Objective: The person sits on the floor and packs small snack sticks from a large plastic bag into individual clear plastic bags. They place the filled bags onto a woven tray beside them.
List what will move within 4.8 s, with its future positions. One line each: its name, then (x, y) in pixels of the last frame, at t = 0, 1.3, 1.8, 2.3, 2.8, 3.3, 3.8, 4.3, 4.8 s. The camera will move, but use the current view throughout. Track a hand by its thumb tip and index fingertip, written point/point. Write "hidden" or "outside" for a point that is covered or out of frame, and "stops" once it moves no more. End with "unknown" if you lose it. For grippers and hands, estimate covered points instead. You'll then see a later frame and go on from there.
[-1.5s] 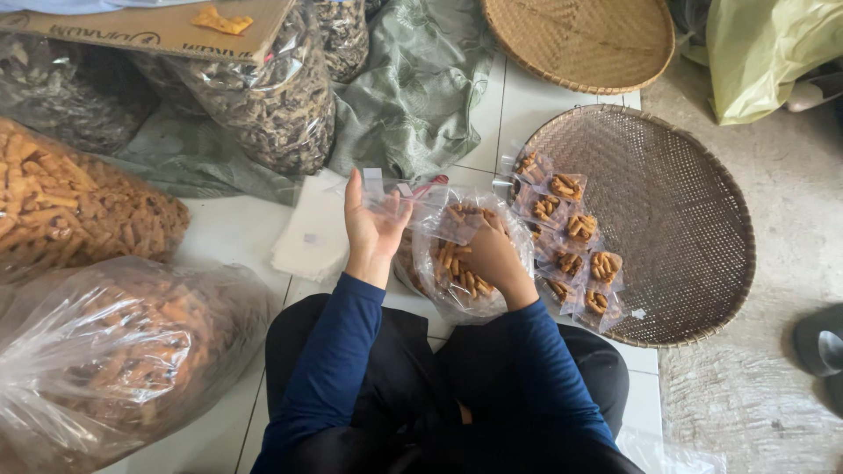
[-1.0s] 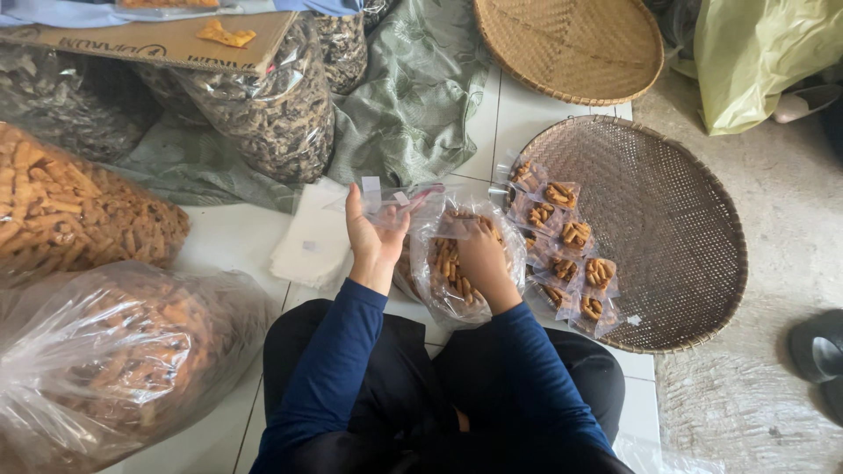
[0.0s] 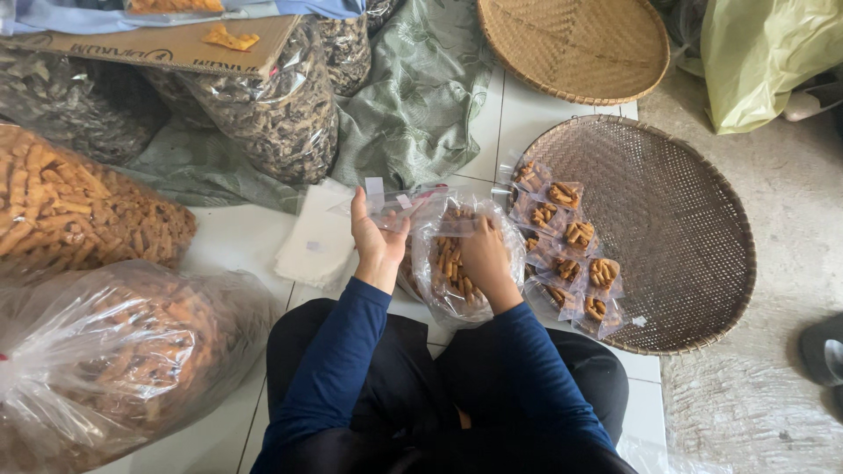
right hand: (467, 239)/(466, 226) (464, 229)/(465, 214) (453, 224)/(446, 209) (482, 222)/(485, 210) (451, 251)/(437, 237) (457, 250)/(441, 240) (484, 223)/(484, 210) (445, 280)/(442, 253) (479, 230)/(473, 228)

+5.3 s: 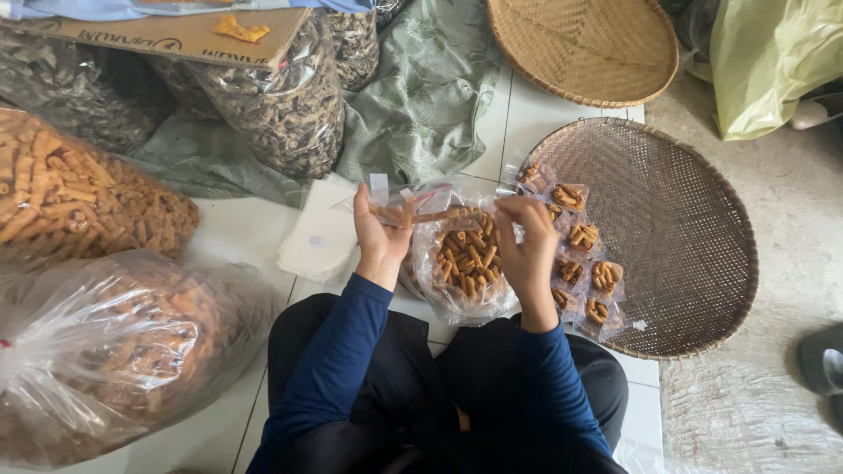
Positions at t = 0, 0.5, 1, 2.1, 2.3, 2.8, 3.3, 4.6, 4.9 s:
right hand: (500, 217)/(496, 207) (473, 231)/(466, 222) (485, 217)/(482, 209) (495, 216)/(501, 188) (504, 202)/(510, 186) (459, 227)/(454, 217) (479, 222)/(478, 214) (497, 209)/(508, 196) (501, 213)/(504, 201)

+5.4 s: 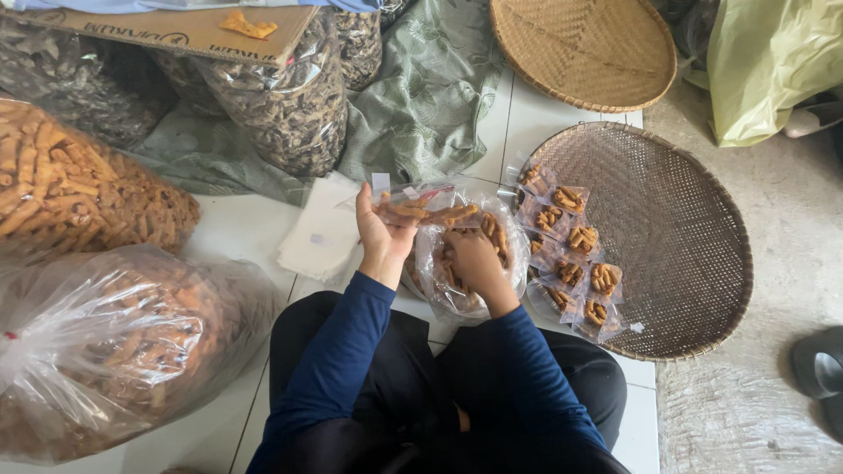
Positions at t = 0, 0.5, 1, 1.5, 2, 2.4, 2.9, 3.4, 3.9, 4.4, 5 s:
small clear plastic snack bag: (421, 212) (422, 213) (423, 214) (394, 181) (393, 198) (428, 205) (446, 219) (470, 218) (533, 198) (570, 176) (559, 177)
left hand: (361, 185)/(385, 192) (362, 187)/(388, 191) (364, 189)/(386, 194) (338, 192)/(373, 174) (349, 188)/(381, 187) (379, 180)/(412, 167) (401, 190)/(429, 181) (431, 199)/(457, 188) (460, 222)/(468, 207) (370, 220)/(351, 183) (362, 202)/(355, 197)
right hand: (450, 252)/(449, 244) (447, 260)/(449, 248) (495, 216)/(505, 209) (467, 240)/(462, 227) (475, 220)/(480, 214) (481, 240)/(476, 213) (464, 255)/(468, 242) (478, 269)/(467, 242) (522, 227)/(517, 203) (561, 157)/(562, 155) (544, 173)/(547, 169)

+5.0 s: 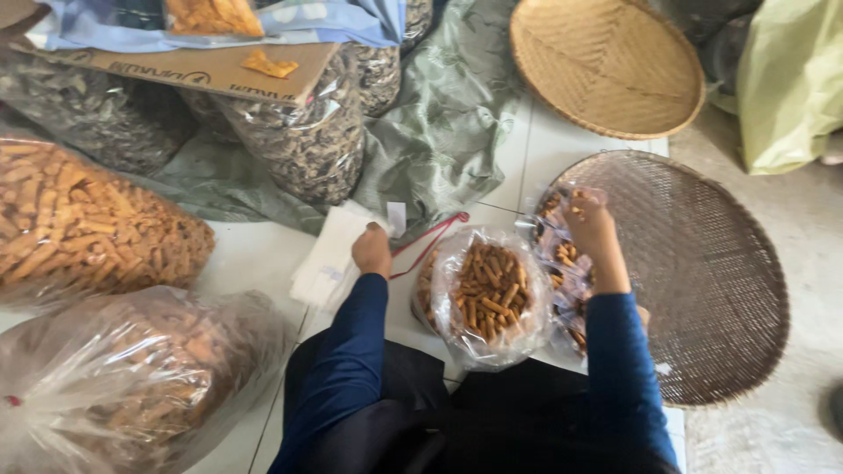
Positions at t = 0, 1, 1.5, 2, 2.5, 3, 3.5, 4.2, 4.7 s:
small clear plastic snack bag: (335, 258) (512, 247) (517, 261) (504, 266) (455, 221) (520, 312) (363, 224) (416, 236) (426, 239)
left hand: (377, 226)/(370, 220) (465, 235)/(474, 219) (485, 267)/(491, 255) (490, 278)/(498, 277) (437, 249)/(428, 196) (492, 289)/(486, 204) (299, 211)/(329, 212) (362, 219)/(388, 212) (367, 219)/(409, 209)
right hand: (564, 200)/(567, 196) (549, 263)/(549, 246) (557, 290)/(540, 261) (515, 302)/(501, 284) (474, 308)/(457, 278) (473, 298)/(467, 263) (494, 271)/(488, 252) (493, 263)/(496, 244) (477, 239)/(478, 206)

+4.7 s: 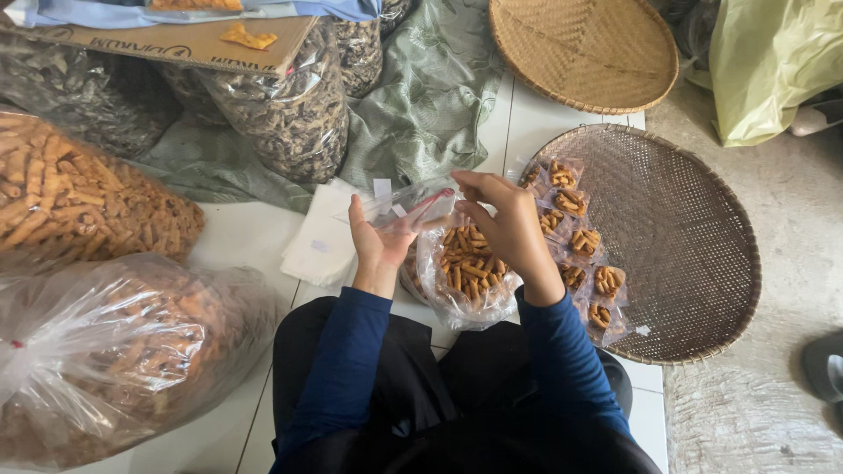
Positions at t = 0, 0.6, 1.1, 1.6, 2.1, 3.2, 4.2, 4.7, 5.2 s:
small clear plastic snack bag: (408, 205) (411, 201) (390, 201) (393, 205) (410, 215) (400, 208) stops
left hand: (353, 197)/(395, 189) (351, 202)/(392, 212) (332, 198)/(370, 188) (346, 201)/(381, 191) (362, 202)/(392, 196) (350, 204)/(392, 200) stops
right hand: (459, 208)/(458, 175) (472, 194)/(469, 171) (473, 243)/(463, 226) (468, 256)/(469, 250) (491, 197)/(488, 180) (465, 227)/(458, 216) (470, 234)/(470, 226) (460, 242)/(457, 240) (504, 216)/(505, 209)

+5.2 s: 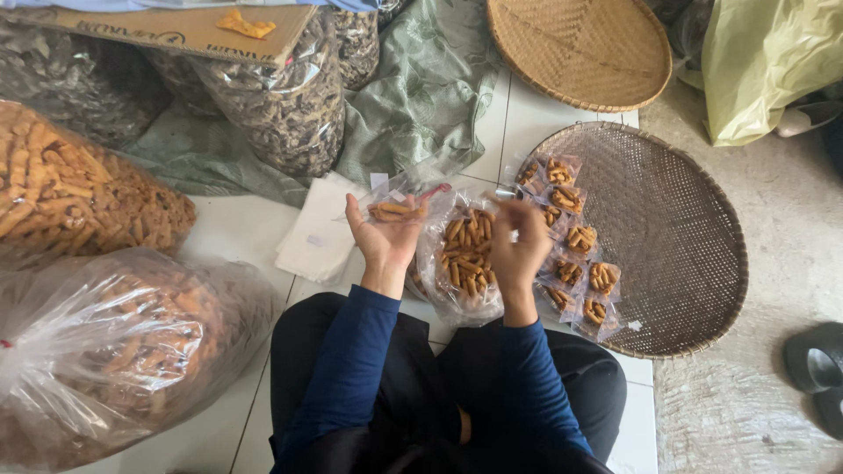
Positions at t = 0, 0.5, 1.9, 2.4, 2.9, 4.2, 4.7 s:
right hand: (502, 212)/(503, 206) (468, 223)/(460, 208) (460, 244)/(456, 237) (469, 241)/(456, 228) (465, 237)/(453, 225) (455, 229)/(453, 221) (446, 233)/(448, 230)

